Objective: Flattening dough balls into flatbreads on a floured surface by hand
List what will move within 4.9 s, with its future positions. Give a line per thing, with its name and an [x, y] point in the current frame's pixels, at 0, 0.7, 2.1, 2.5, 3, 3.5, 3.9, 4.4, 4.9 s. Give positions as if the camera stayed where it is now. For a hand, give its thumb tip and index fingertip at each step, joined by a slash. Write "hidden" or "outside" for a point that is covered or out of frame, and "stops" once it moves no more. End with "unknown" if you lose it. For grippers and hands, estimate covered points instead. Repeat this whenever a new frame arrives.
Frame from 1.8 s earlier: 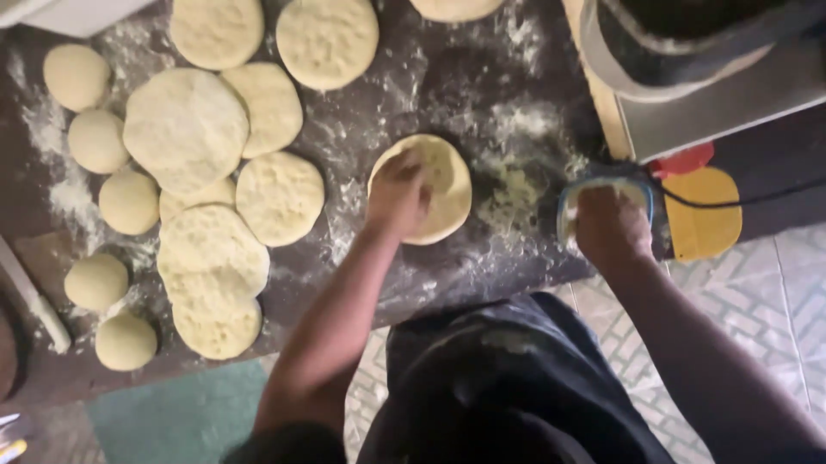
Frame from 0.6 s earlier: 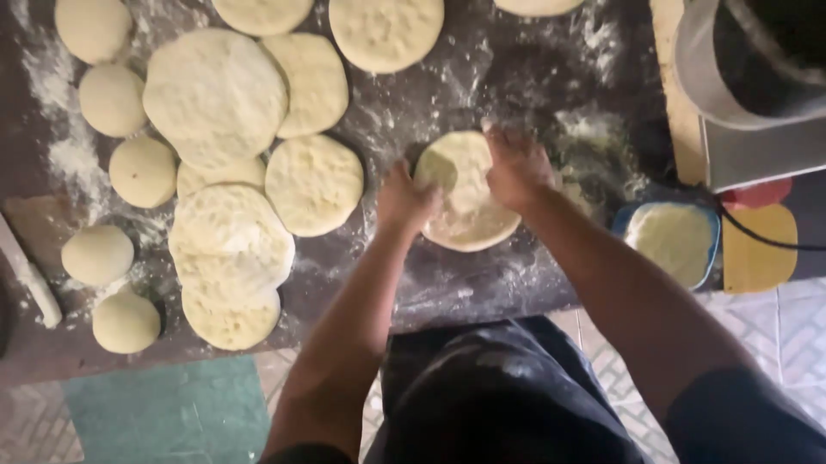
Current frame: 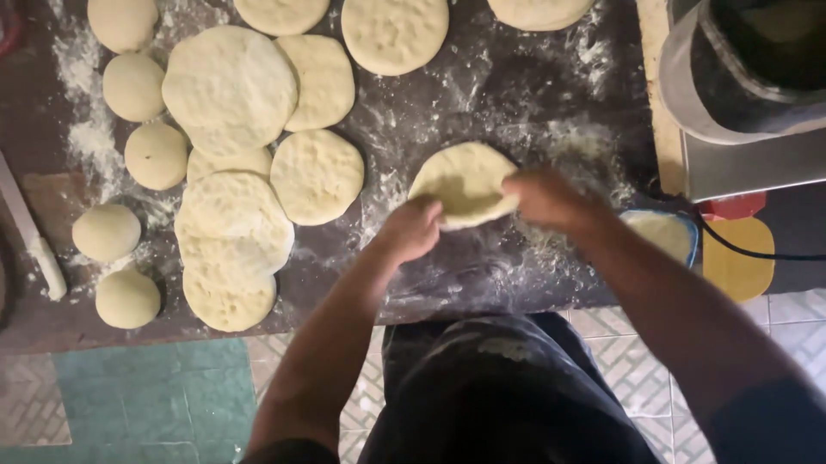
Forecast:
flattened dough round: [465, 184] [471, 190] [476, 205] [475, 211] [479, 204] [481, 204] [491, 202] [481, 202] [475, 207]
left hand: [437, 226]/[439, 223] [463, 217]/[472, 186] [480, 183]/[480, 164] [436, 235]/[443, 210] [468, 290]/[467, 267] [509, 225]/[515, 195] [472, 181]/[476, 153] [457, 270]/[455, 236] [445, 223]/[440, 210]
right hand: [525, 205]/[506, 193] [482, 214]/[483, 192] [489, 205]/[496, 165] [508, 235]/[509, 212] [492, 290]/[491, 262] [503, 238]/[515, 196] [516, 205]/[519, 178] [487, 284]/[481, 247] [501, 254]/[506, 207]

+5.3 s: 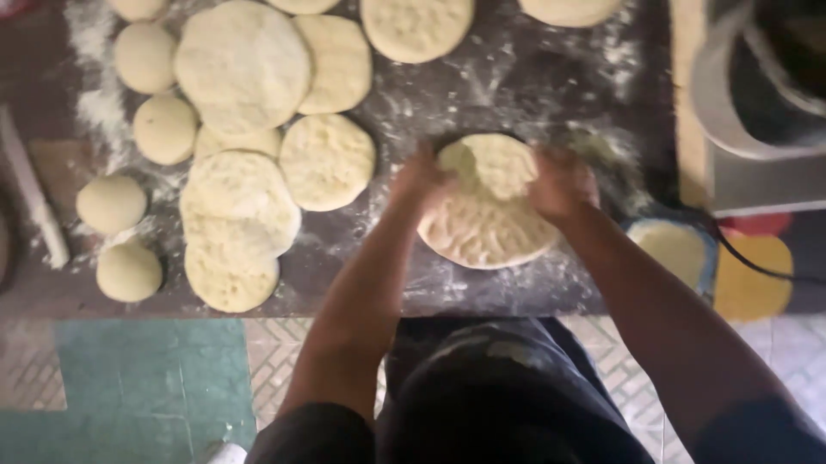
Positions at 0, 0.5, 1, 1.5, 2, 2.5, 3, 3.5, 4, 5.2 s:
flattened dough round: [489, 202] [400, 190] [275, 143] [313, 143] stops
flattened dough round: [417, 21] [417, 21] [417, 21] [424, 5] [442, 7] [451, 192] [451, 230] [449, 217] [450, 217] [456, 223]
left hand: [457, 180]/[432, 156] [354, 213]/[364, 183] [268, 183]/[264, 160] outside [417, 21]/[420, 9] [429, 222]/[435, 195] [464, 239]/[464, 206] [440, 250]/[442, 215] [448, 283]/[447, 262] [419, 244]/[423, 222]
right hand: [526, 180]/[530, 144] [447, 185]/[452, 140] [443, 173]/[451, 136] [500, 192]/[540, 134] [499, 191]/[538, 129] [489, 191]/[487, 166] [458, 245]/[459, 209] [473, 244]/[464, 220] [478, 284]/[472, 255] [484, 254]/[488, 237]

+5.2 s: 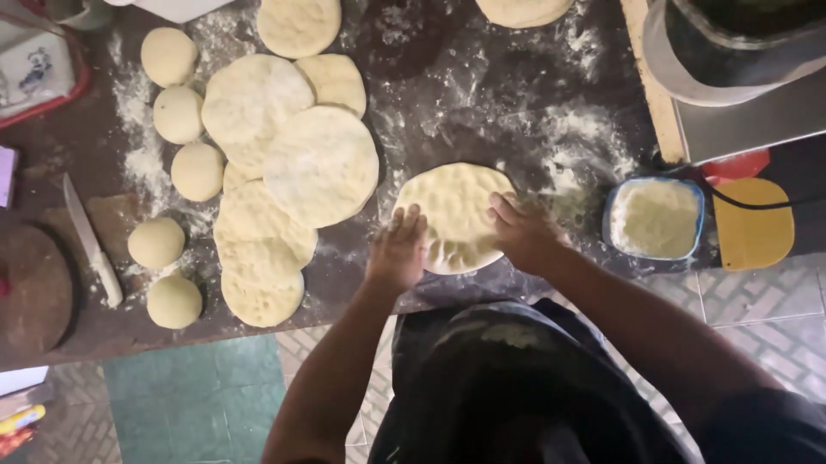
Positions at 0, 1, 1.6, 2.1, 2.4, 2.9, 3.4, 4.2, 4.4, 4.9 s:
flattened dough round: [456, 217] [460, 214] [457, 222] [454, 163] [460, 194] [461, 196] [466, 192] [466, 193] [467, 190] [465, 196]
left hand: [424, 240]/[425, 219] [505, 238]/[511, 208] [424, 212]/[404, 190] [407, 204]/[414, 192] [449, 205]/[451, 183] [452, 203]/[454, 177] [467, 265]/[473, 239] [467, 184]/[471, 159] [446, 201]/[450, 169] [425, 232]/[422, 218]
right hand: [484, 240]/[486, 224] [606, 211]/[593, 200] [487, 201]/[490, 178] [513, 188]/[497, 159] [488, 191]/[485, 179] [474, 206]/[469, 178] [486, 270]/[473, 238] [487, 202]/[488, 169] [481, 210]/[476, 173] [509, 214]/[506, 186]

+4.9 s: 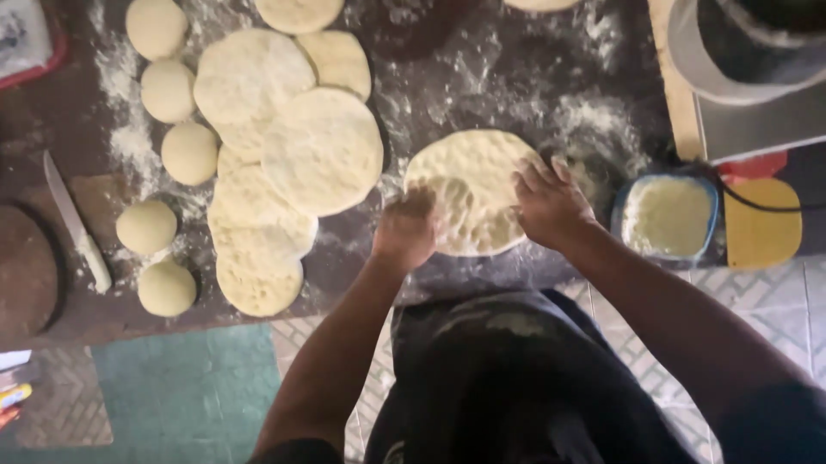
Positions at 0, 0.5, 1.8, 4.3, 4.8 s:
flattened dough round: [474, 192] [472, 199] [482, 192] [422, 12] [422, 12]
flattened dough round: [542, 4] [542, 4] [542, 4] hidden [510, 207]
left hand: [432, 228]/[430, 214] [470, 282]/[466, 249] [446, 177]/[447, 155] [450, 134]/[447, 104] [464, 162]/[466, 142]
right hand: [518, 212]/[517, 184] [507, 264]/[502, 250] [501, 175]/[494, 145] unknown

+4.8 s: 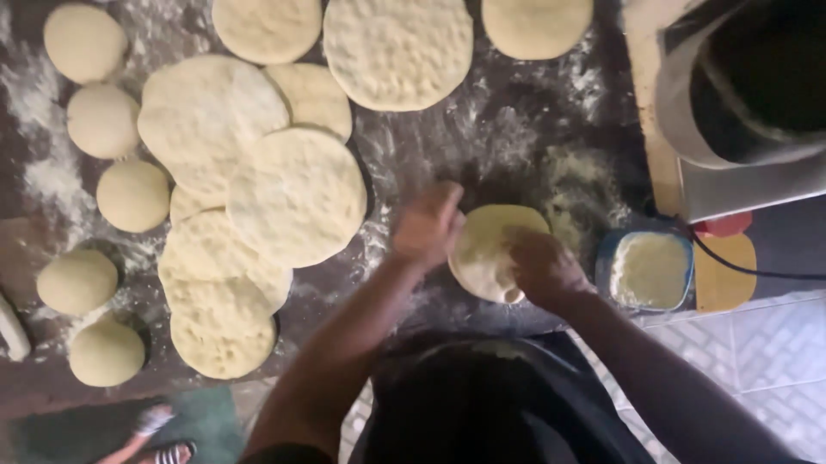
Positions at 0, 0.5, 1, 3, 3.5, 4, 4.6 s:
flattened dough round: [498, 251] [508, 253] [517, 244] [528, 254] [509, 248] [511, 222] [485, 232]
left hand: [454, 211]/[456, 190] [540, 253]/[538, 228] [541, 298]/[552, 274] [507, 306]/[557, 288] [502, 230]/[501, 207] [467, 243]/[457, 241] [498, 230]/[500, 208]
right hand: [510, 255]/[506, 242] [527, 259]/[525, 237] [611, 255]/[621, 239] [560, 298]/[561, 280] [532, 235]/[538, 211] [572, 237]/[549, 208] [502, 233]/[503, 209]

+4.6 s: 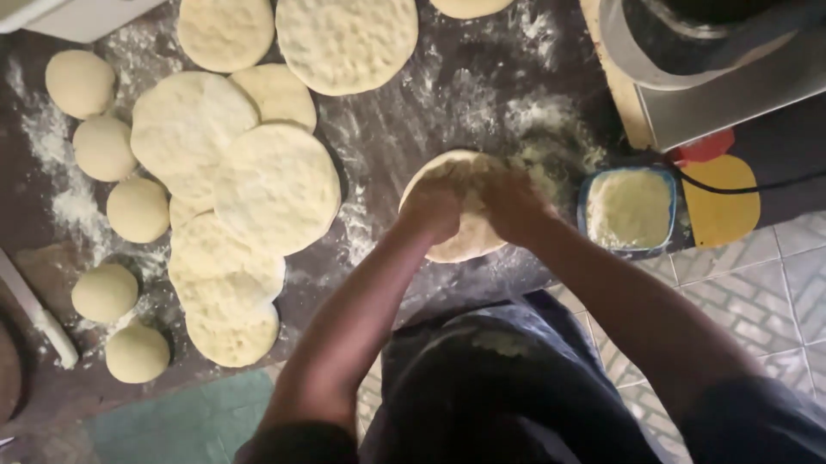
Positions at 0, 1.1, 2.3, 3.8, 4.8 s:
left hand: [465, 200]/[467, 178] [460, 288]/[480, 265] [435, 216]/[436, 197] [422, 236]/[421, 219] [432, 222]/[431, 201]
right hand: [482, 206]/[479, 181] [477, 290]/[476, 270] [497, 209]/[495, 186] [487, 246]/[497, 219] [489, 229]/[489, 205]

